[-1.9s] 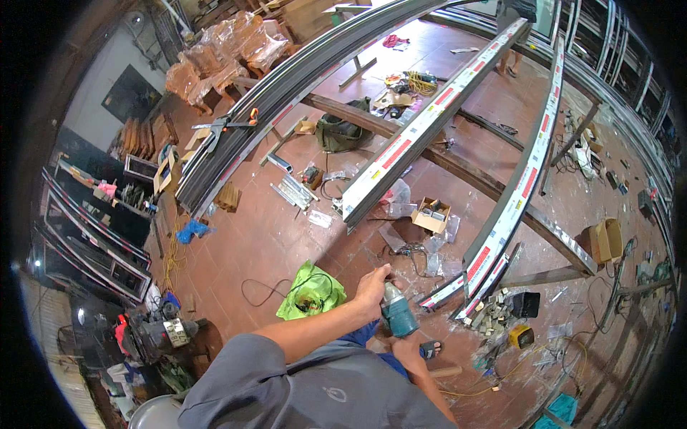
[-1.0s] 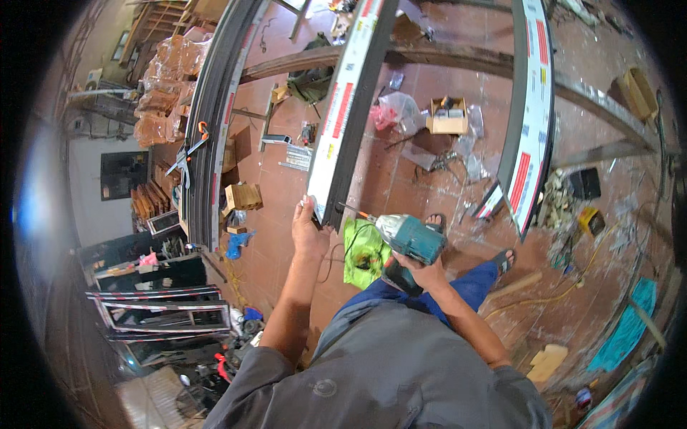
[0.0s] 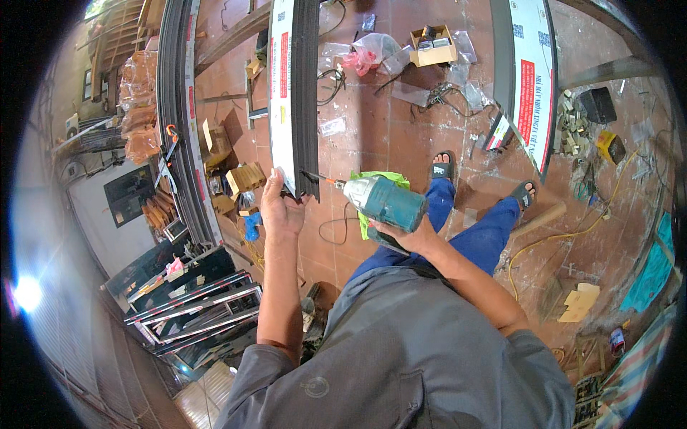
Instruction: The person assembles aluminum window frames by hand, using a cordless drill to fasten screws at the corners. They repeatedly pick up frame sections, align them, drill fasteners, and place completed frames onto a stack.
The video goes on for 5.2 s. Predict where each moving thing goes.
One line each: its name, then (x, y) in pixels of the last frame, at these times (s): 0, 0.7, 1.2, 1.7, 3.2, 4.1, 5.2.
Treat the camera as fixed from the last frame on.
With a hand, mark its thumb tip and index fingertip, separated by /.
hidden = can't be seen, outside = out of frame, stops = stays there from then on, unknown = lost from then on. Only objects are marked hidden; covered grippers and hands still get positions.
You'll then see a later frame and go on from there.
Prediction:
teal cordless drill: (385, 205) (386, 183) (382, 181) (385, 184) (585, 253) (622, 251) (598, 193)
long aluminum profile with white film: (292, 59) (290, 59) (289, 63) (288, 63) outside stops
left hand: (275, 171)/(281, 167) (272, 172)/(278, 168) (271, 173)/(277, 168) (268, 175)/(274, 168) (478, 181)/(481, 180) (571, 136)/(568, 139) (513, 205)/(504, 194)
right hand: (372, 227)/(375, 207) (376, 212)/(371, 187) (369, 214)/(367, 188) (371, 217)/(368, 194) (512, 257)/(516, 229) (574, 261)/(573, 237) (556, 188)/(564, 190)

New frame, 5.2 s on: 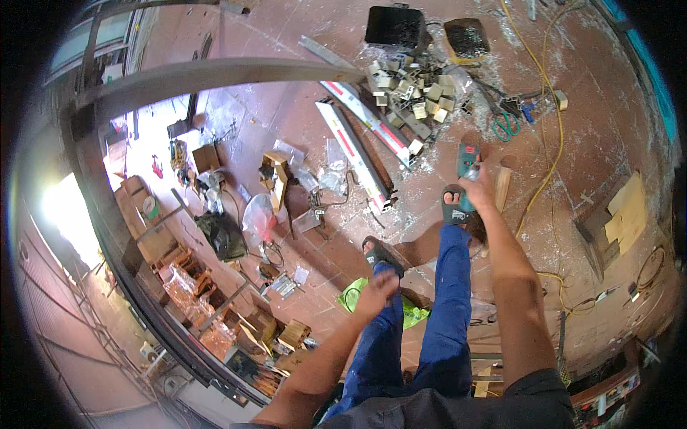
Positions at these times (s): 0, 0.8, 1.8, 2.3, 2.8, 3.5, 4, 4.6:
teal cordless drill: (468, 163) (306, 391) stops
long aluminum profile with white film: (159, 313) (159, 313) (130, 294) (126, 277) (133, 276) (132, 278) (144, 273) (144, 273)
long aluminum profile with white film: (185, 294) (185, 294) (97, 256) (94, 255) (92, 270) (92, 269) (103, 258) (96, 249)
left hand: (397, 282)/(391, 271) (309, 382)/(302, 372) (237, 360)/(224, 358) (218, 346)/(209, 343) (215, 345)/(207, 343) (210, 347)/(204, 345) (308, 348)/(322, 341) (244, 363)/(247, 362)
right hand: (459, 179)/(475, 162) (456, 236)/(465, 235) (192, 330)/(201, 287) (176, 322)/(183, 287) (223, 344)/(229, 337) (214, 341)/(222, 335) (239, 334)/(247, 321) (318, 339)/(333, 328)

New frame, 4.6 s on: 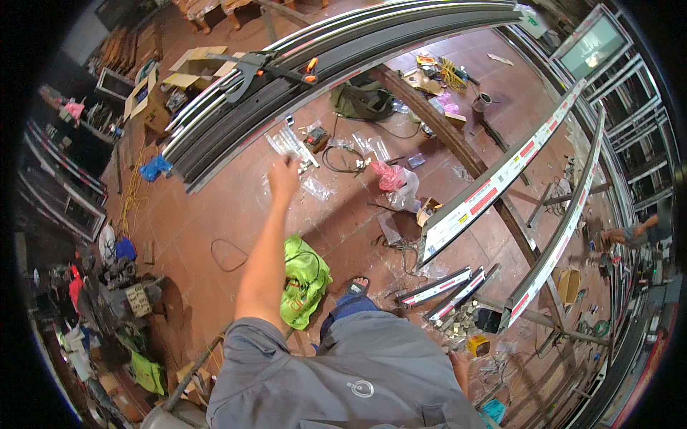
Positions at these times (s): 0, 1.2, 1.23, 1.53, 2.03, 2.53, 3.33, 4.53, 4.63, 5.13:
long aluminum profile with white film: (509, 174) (509, 174) (509, 174) (517, 164) (521, 190) (522, 185) (530, 164) (521, 148) (535, 100) (535, 100)
black and orange bar clamp: (266, 70) (336, 128) (339, 134) (403, 186) (480, 213) (486, 206) (485, 204) (510, 209) (522, 208) (522, 208)
left hand: (299, 159)/(290, 157) (317, 161)/(316, 150) (325, 173)/(324, 167) (388, 213)/(381, 210) (459, 218)/(459, 211) (465, 212)/(462, 208) (455, 208)/(448, 202) (326, 235)/(323, 235) (314, 247)/(308, 249) (359, 293)/(357, 286)
right hand: (451, 351)/(449, 352) (495, 257)/(492, 253) (480, 245)/(473, 244) (441, 236)/(435, 232) (461, 274)/(454, 272) (500, 204)/(524, 208) (501, 194)/(516, 199) (505, 204)/(525, 207) (509, 229)/(534, 231) (517, 289)/(525, 288)

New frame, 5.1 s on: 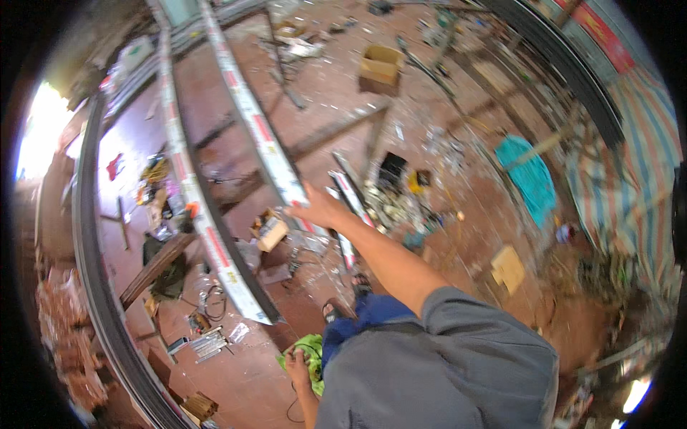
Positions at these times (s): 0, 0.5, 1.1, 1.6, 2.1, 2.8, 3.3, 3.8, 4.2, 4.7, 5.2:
long aluminum profile with white film: (253, 118) (178, 115) (178, 115) (178, 115) (178, 115) (178, 115) (178, 115) hidden hidden hidden hidden
left hand: (298, 351)/(296, 348) (316, 379)/(312, 378) (370, 263)/(366, 265) (453, 221)/(445, 224) (466, 104)/(462, 107) (443, 107)/(447, 109) (401, 82)/(401, 89) (334, 18)/(334, 22) (322, 11)/(322, 14) (325, 5)/(323, 7) outside
right hand: (292, 209)/(305, 182) (448, 345)/(451, 346) (467, 322)/(464, 325) (539, 226)/(536, 228) (527, 183)/(526, 187) (482, 47)/(483, 52) (445, 10)/(449, 10) (452, 13)/(464, 11) (455, 20)/(469, 18) (453, 25)/(469, 24) (448, 8)/(448, 13)

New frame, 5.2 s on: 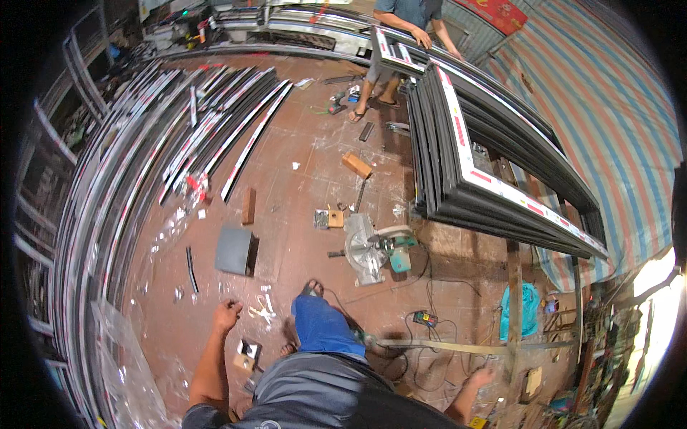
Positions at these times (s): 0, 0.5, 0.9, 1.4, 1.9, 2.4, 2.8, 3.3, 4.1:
left hand: (240, 304)/(238, 305) (262, 212)/(260, 218) (337, 119)/(335, 122) (410, 80)/(423, 82) (411, 77)/(429, 81) (412, 67)/(431, 80) (417, 58)/(436, 79) (427, 62)/(430, 63) (410, 73)/(415, 82)
right hand: (491, 363)/(491, 366) (528, 159)/(529, 157) (458, 99)/(471, 94) (434, 95)/(460, 84) (433, 93)/(465, 87) (446, 101)/(485, 109) (449, 108)/(474, 114) (434, 94)/(459, 85) (429, 88)/(453, 81)

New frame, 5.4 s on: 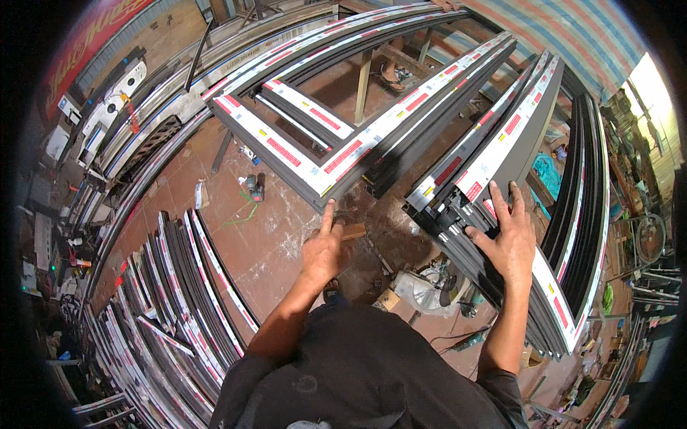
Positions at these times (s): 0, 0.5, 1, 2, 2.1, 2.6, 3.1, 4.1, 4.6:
left hand: (342, 246)/(341, 224) (339, 256)/(338, 232) (338, 256)/(335, 235) (342, 258)/(334, 235) (342, 257)/(334, 235) (339, 247)/(335, 205) (330, 247)/(326, 206) (363, 230)/(362, 188) (380, 234)/(376, 200)
right hand: (475, 233)/(497, 185) (474, 233)/(497, 185) (474, 232)/(502, 184) (476, 231)/(503, 184) (476, 231)/(502, 184) (476, 231)/(499, 187) (471, 227)/(499, 189) (477, 226)/(499, 187) (493, 215)/(517, 184)

